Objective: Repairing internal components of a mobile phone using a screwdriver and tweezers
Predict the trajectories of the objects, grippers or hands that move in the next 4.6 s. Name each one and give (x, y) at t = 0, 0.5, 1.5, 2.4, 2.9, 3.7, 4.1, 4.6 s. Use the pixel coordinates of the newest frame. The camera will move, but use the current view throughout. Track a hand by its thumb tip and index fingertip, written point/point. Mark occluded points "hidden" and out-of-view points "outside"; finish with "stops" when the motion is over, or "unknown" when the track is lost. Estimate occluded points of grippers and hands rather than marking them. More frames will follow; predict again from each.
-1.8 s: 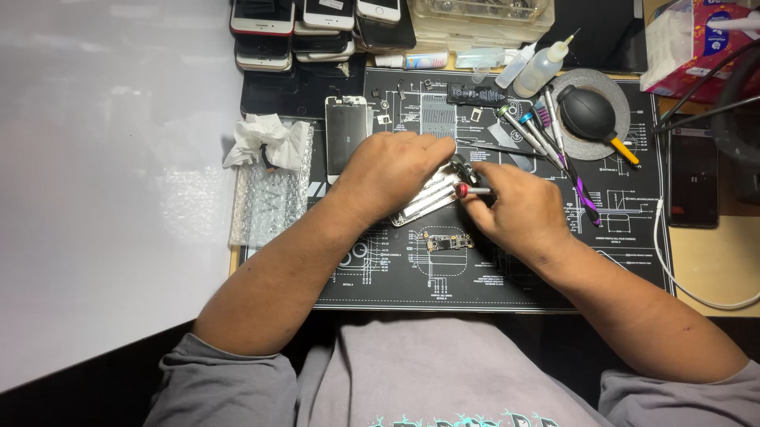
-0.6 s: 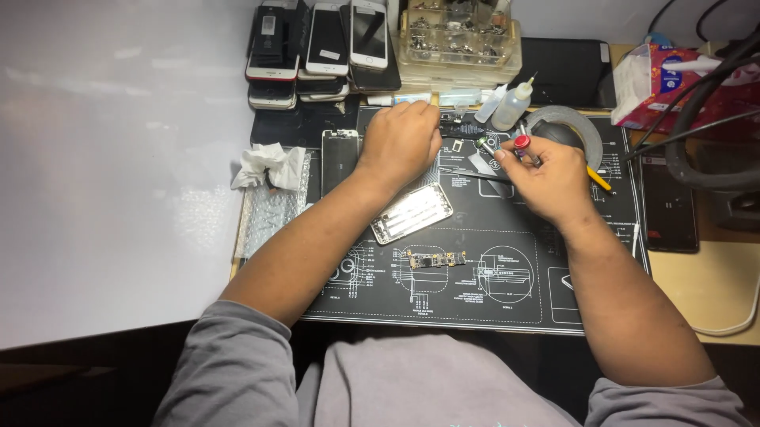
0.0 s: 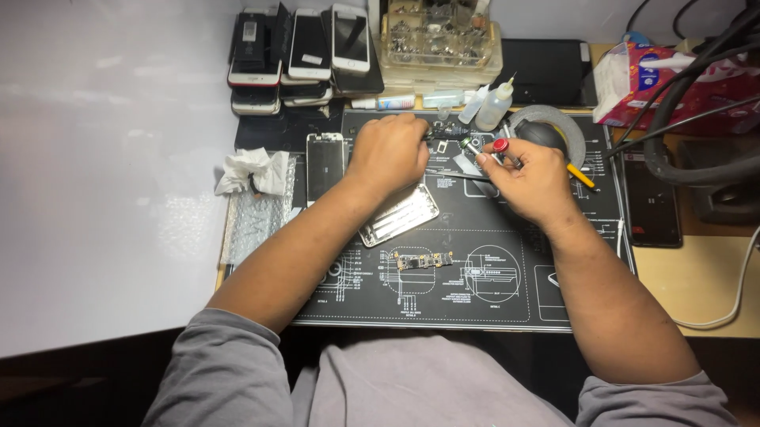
silver phone rear housing: (398, 216) (400, 213) (405, 202) stops
silver screwdriver with red cap: (507, 155) (475, 163) (479, 173) (440, 204) (439, 203) (431, 200) (431, 201) (439, 203)
left hand: (422, 144)/(421, 135) (394, 237)/(375, 194) (401, 228)/(380, 205) (408, 226)/(384, 191) stops
right hand: (484, 158)/(487, 149) (468, 178)/(471, 156) (476, 173)/(485, 176) (437, 204)/(436, 194) (435, 205)/(435, 196) (428, 199)/(446, 206) (428, 199)/(450, 208) (431, 205)/(447, 208)

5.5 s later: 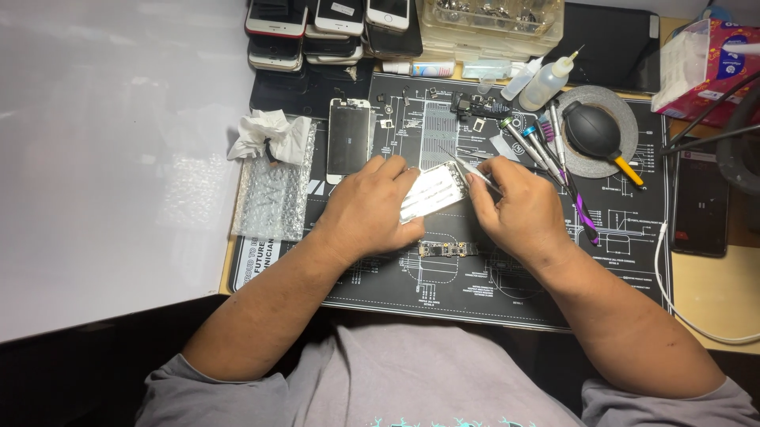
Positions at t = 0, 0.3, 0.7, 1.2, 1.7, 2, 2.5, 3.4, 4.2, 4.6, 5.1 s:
silver screwdriver with red cap: (482, 178) (461, 172) (451, 174) (457, 173) (485, 185) (453, 200) (454, 201) (450, 197) (450, 195) (461, 198) (464, 197)
left hand: (430, 218)/(413, 173) (418, 187)/(408, 154) (407, 167)/(415, 154) (397, 166)/(403, 154) (427, 218)/(408, 171) (438, 220)/(408, 182) (441, 219)/(408, 186) (440, 219)/(410, 186) (439, 218)/(409, 182) stops
right hand: (475, 179)/(481, 176) (456, 175)/(462, 168) (445, 178)/(450, 172) (457, 179)/(461, 172) (482, 187)/(483, 175) (455, 208)/(458, 202) (454, 207)/(457, 203) (454, 201)/(468, 209) (451, 202)/(473, 213) (457, 206)/(466, 200) (461, 201)/(467, 201)

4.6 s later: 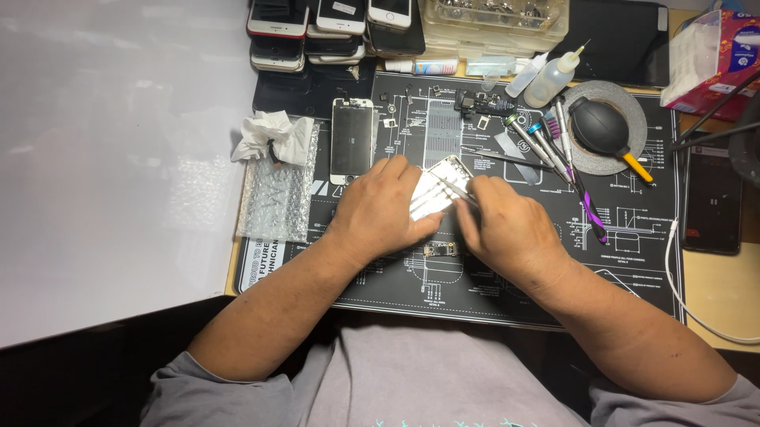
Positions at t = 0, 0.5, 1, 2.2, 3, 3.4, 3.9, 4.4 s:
silver phone rear housing: (435, 191) (434, 190) (427, 199) (440, 192) (441, 193) (433, 182) (460, 190) (463, 192)
silver screwdriver with red cap: (465, 196) (469, 196) (466, 172) (495, 183) (506, 179) (506, 176) (502, 175) (493, 179)
left hand: (444, 217)/(412, 178) (441, 215)/(412, 177) (427, 193)/(409, 172) (429, 193)/(432, 187) (435, 172)/(434, 166) (424, 153)/(422, 150) (441, 170)/(435, 170) (392, 141)/(394, 139)
right hand: (462, 205)/(471, 199) (466, 200)/(472, 199) (464, 178)/(470, 173) (484, 182)/(495, 180) (491, 174)/(502, 173) (491, 174)/(502, 169) (493, 171)/(501, 169) (485, 174)/(492, 172)

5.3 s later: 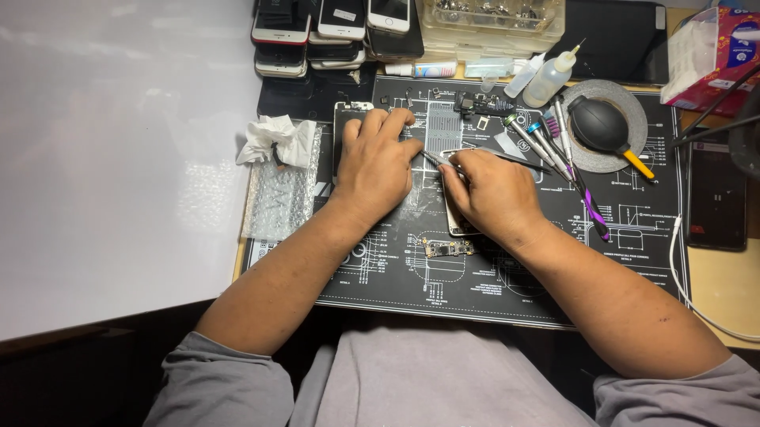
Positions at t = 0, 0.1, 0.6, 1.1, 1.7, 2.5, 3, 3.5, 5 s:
silver phone rear housing: (464, 192) (464, 192) (464, 192) (449, 196) (440, 196) (439, 193) stops
silver screwdriver with red cap: (449, 170) (449, 170) (492, 163) (513, 155) (514, 157) (502, 169) (485, 170) stops
left hand: (405, 150)/(416, 154) (402, 152)/(415, 155) (426, 167)/(421, 149) (424, 188)/(435, 171) (447, 218)/(453, 162) (451, 213)/(454, 178) unknown
right hand: (447, 170)/(452, 164) (447, 170)/(452, 165) (477, 160)/(481, 156) (506, 153)/(511, 151) (506, 156)/(510, 153) (498, 172)/(499, 164) (489, 176)/(488, 169) (487, 179)/(485, 172) (494, 178)/(497, 168)

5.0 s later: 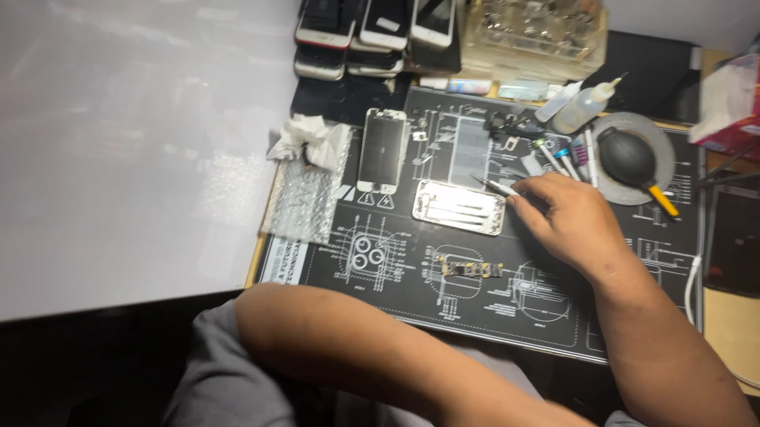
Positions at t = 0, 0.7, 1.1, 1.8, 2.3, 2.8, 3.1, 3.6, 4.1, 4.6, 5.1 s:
silver phone rear housing: (458, 208) (464, 200) (478, 206) (475, 207) stops
silver screwdriver with red cap: (508, 192) (526, 195) (493, 214) stops
right hand: (513, 201)/(517, 192) (522, 200)/(522, 189) (491, 221)/(495, 217) (497, 228)/(500, 226) (496, 227)/(498, 226) (496, 227)/(498, 224) (491, 227)/(497, 223) (490, 220)/(500, 226) (488, 223)/(499, 227) (486, 224)/(494, 217) (487, 223)/(495, 216)

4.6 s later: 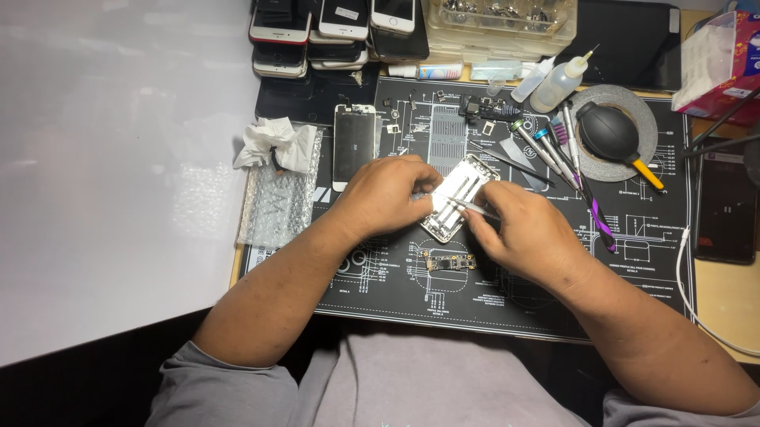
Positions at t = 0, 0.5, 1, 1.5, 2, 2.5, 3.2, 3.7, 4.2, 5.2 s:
silver screwdriver with red cap: (477, 210) (473, 206) (473, 207) (473, 206) (473, 207) (472, 206) (476, 207) (476, 195) (487, 192) (487, 195)
left hand: (426, 200)/(437, 185) (420, 195)/(434, 174) (424, 199)/(436, 181) (423, 198)/(437, 180) (424, 198)/(437, 180) (423, 197)/(436, 180) (423, 197)/(437, 179) (433, 182)/(439, 177) (401, 140)/(400, 141) (407, 146)/(411, 144)
right hand: (471, 214)/(480, 206) (472, 213)/(480, 205) (473, 213)/(480, 205) (474, 213)/(479, 205) (474, 211)/(480, 204) (474, 213)/(480, 205) (476, 212)/(482, 204) (477, 201)/(485, 194) (483, 197)/(493, 189) (483, 200)/(491, 193)

